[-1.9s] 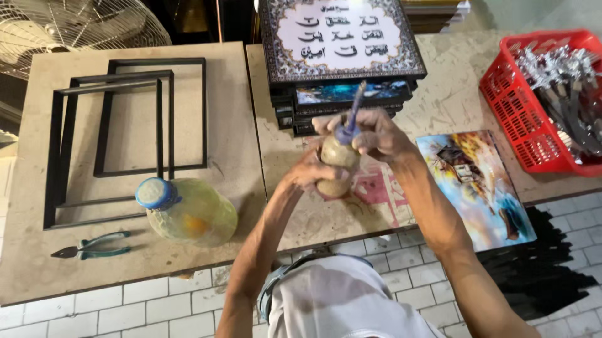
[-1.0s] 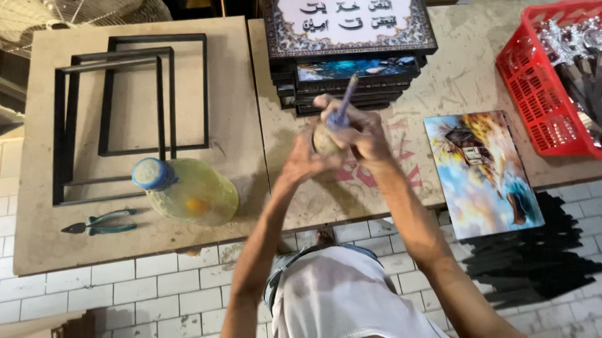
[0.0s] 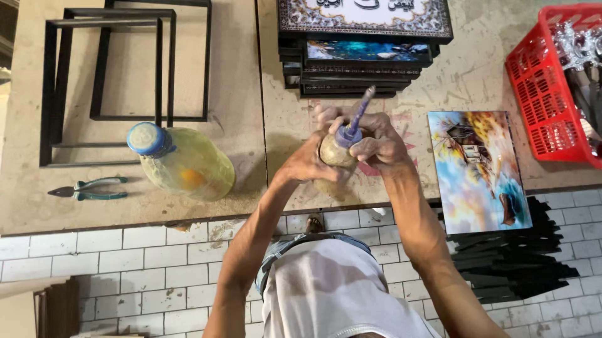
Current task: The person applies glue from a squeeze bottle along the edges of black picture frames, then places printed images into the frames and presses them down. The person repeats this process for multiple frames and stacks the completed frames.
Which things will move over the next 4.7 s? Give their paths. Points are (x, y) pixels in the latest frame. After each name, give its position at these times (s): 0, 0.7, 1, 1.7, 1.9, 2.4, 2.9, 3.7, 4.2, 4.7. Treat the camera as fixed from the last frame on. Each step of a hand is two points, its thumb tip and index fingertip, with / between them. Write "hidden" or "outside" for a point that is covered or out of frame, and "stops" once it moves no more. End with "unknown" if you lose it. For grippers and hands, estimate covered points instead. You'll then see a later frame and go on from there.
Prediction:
glue squeeze bottle with purple nozzle: (340, 150) (306, 134) (293, 160) (320, 152) (329, 161) (332, 222) (345, 232) (386, 161) (376, 161) (394, 174)
large yellowish plastic bottle with blue cap: (184, 163) (184, 163) (184, 163) (188, 165) (188, 169) (140, 262) (203, 276) (212, 229) (214, 230) (216, 232)
left hand: (343, 174)/(348, 134) (330, 146)/(301, 113) (292, 187)/(257, 145) (175, 123)/(145, 112) (181, 143)/(148, 116) (143, 281)/(106, 258) (208, 272)/(201, 258) (204, 221)/(204, 209) (197, 221)/(195, 218) (156, 142)/(156, 138)
right hand: (359, 153)/(339, 133) (334, 175)/(315, 114) (291, 186)/(291, 147) (312, 180)/(309, 147) (320, 188)/(321, 153) (317, 243)/(330, 209) (330, 250)/(341, 216) (379, 177)/(385, 159) (362, 180)/(374, 155) (381, 194)/(388, 164)

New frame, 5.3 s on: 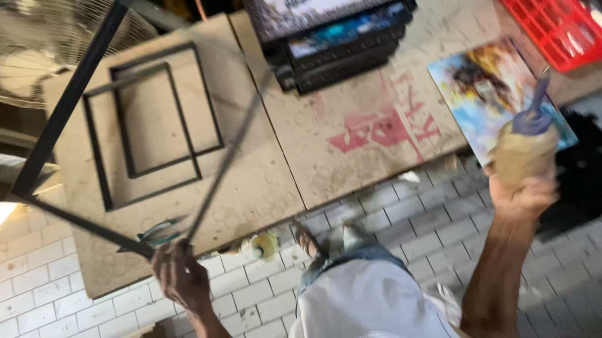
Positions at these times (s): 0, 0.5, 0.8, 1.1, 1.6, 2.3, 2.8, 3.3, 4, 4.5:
glue squeeze bottle with purple nozzle: (525, 146) (504, 129) (463, 111) (391, 116) (336, 159) (329, 176) (308, 125) (310, 118) (411, 83) (417, 167)
black rectangular picture frame: (146, 131) (356, 139) (351, 139) (346, 145) (340, 145) (336, 142) (334, 142) (339, 143) (343, 152) (341, 154)
left hand: (185, 244)/(183, 239) (312, 216)/(318, 206) (312, 207)/(314, 201) (315, 218)/(310, 210) (320, 211)/(309, 211) (324, 211)/(308, 215) (324, 211)/(306, 208) (323, 212)/(308, 215) (315, 222)/(300, 220) (315, 223)/(300, 225)
right hand: (536, 179)/(542, 135) (539, 130)/(507, 115) (485, 116)/(458, 96) (396, 131)/(375, 111) (340, 170)/(326, 153) (331, 190)/(323, 170) (303, 138)/(298, 122) (301, 130)/(302, 106) (396, 95)/(405, 73) (413, 179)/(408, 156)

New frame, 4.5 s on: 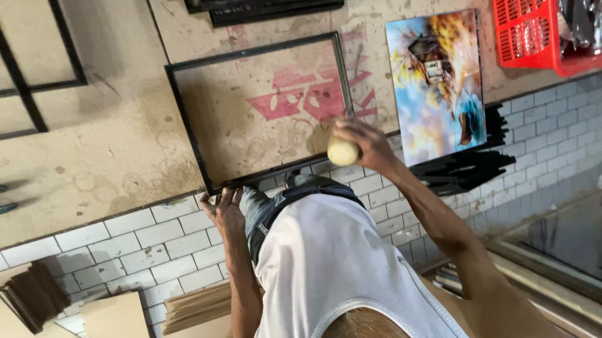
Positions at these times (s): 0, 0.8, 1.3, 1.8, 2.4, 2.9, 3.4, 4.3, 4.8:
glue squeeze bottle with purple nozzle: (344, 147) (271, 140) (319, 143) (385, 129) (281, 152) (404, 99) hidden hidden hidden
black rectangular picture frame: (265, 111) (269, 115) (275, 124) (273, 131) (277, 123) (284, 129) (284, 142) (289, 156) (282, 154)
left hand: (225, 187)/(207, 187) (224, 187)/(212, 184) (221, 188)/(212, 186) (219, 190)/(210, 188) (214, 185)/(217, 180) (217, 189)/(218, 186) (222, 202)/(222, 195) (234, 199)/(238, 197) (226, 205)/(230, 198)
right hand: (338, 158)/(337, 133) (276, 160)/(267, 138) (322, 160)/(313, 136) (385, 140)/(381, 124) (284, 167)/(277, 139) (415, 95)/(402, 90) unknown

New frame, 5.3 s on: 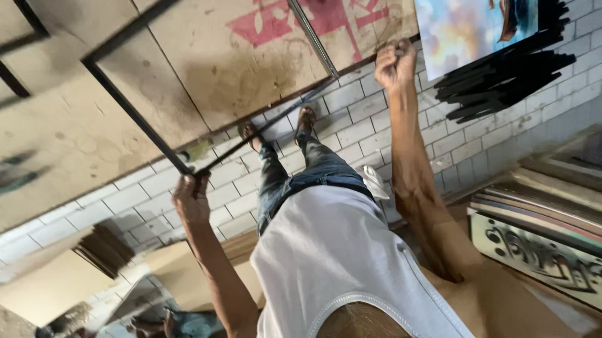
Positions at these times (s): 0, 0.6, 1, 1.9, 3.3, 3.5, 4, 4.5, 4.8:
black rectangular picture frame: (212, 68) (239, 55) (246, 40) stops
printed picture of a cabin and boat: (478, 23) (478, 23) (478, 23) outside (555, 32) (586, 25) (266, 78) (241, 38) (240, 31)
left hand: (186, 172)/(192, 164) (193, 157)/(199, 152) (205, 152)/(194, 147) (427, 55)/(417, 56) (443, 35)/(433, 14) (431, 58)/(432, 35) (204, 157)/(178, 141) (193, 103)/(163, 87) (194, 98)/(163, 85)
right hand: (398, 33)/(401, 50) (374, 99)/(379, 55) (471, 72)/(492, 62) (520, 25)/(527, 17) (548, 109)/(571, 92) (578, 101)/outside (370, 61)/(375, 35) (333, 26)/outside (326, 24)/outside

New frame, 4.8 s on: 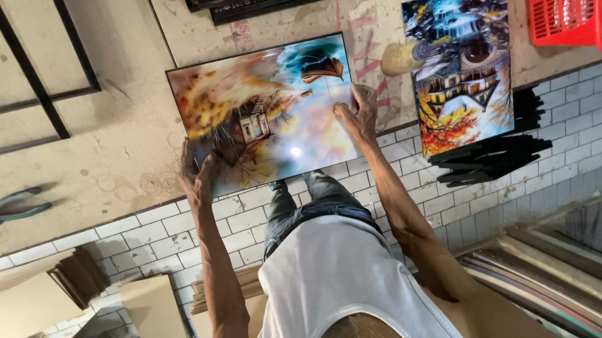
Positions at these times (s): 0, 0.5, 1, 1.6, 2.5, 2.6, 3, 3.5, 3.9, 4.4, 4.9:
glue squeeze bottle with purple nozzle: (403, 58) (403, 58) (403, 58) (403, 58) (403, 58) (403, 58) (403, 58) (403, 58) (404, 51) (466, 74) (454, 93)
black rectangular picture frame: (267, 113) (268, 113) (272, 108) (241, 48) outside outside outside outside outside hidden hidden
black rectangular picture frame: (17, 80) (17, 80) (17, 80) (17, 80) (17, 80) (17, 80) (17, 80) outside outside (190, 180) (267, 121)
printed picture of a cabin and boat: (267, 114) (268, 113) (269, 110) (236, 51) outside outside outside outside outside hidden hidden
left hand: (213, 154)/(187, 138) (211, 155)/(186, 142) (214, 180)/(209, 172) (199, 191)/(186, 165) outside outside outside (82, 94)/(47, 95) (44, 141)/(33, 129) (194, 278)/(190, 272) (239, 181)/(243, 175)
right hand: (337, 103)/(350, 78) (347, 116)/(369, 90) (362, 143)/(360, 136) (420, 86)/(416, 71) unknown

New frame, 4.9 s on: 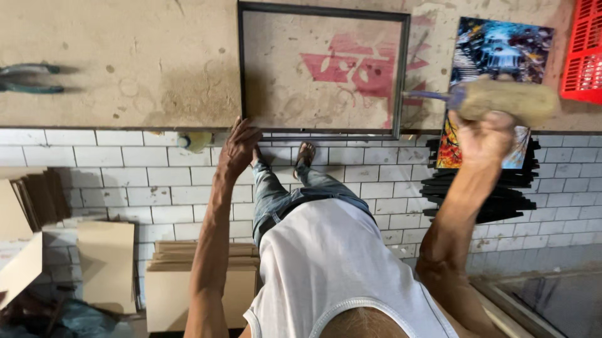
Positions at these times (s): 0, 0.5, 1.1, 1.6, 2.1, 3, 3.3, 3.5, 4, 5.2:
glue squeeze bottle with purple nozzle: (500, 100) (284, 98) (246, 116) (251, 69) outside (353, 2) outside outside (367, 8) (392, 138)
black rectangular picture frame: (322, 71) (309, 77) (296, 81) (286, 71) (277, 63) (309, 61) (303, 63) (298, 63) (293, 63) (317, 73)
left hand: (257, 137)/(263, 132) (269, 132)/(252, 127) (273, 139)/(246, 114) (272, 139)/(245, 114) (271, 137)/(248, 113) (267, 136)/(246, 118) (268, 135)/(247, 117) (268, 136)/(248, 117) (265, 132)/(242, 118) (264, 131)/(258, 127)
right hand: (488, 119)/(502, 80) (315, 114)/(319, 78) (287, 127)/(290, 95) (292, 83)/(296, 60) outside (356, 25)/outside (331, 14)/outside (291, 9)/outside (374, 23)/outside (388, 151)/(393, 126)

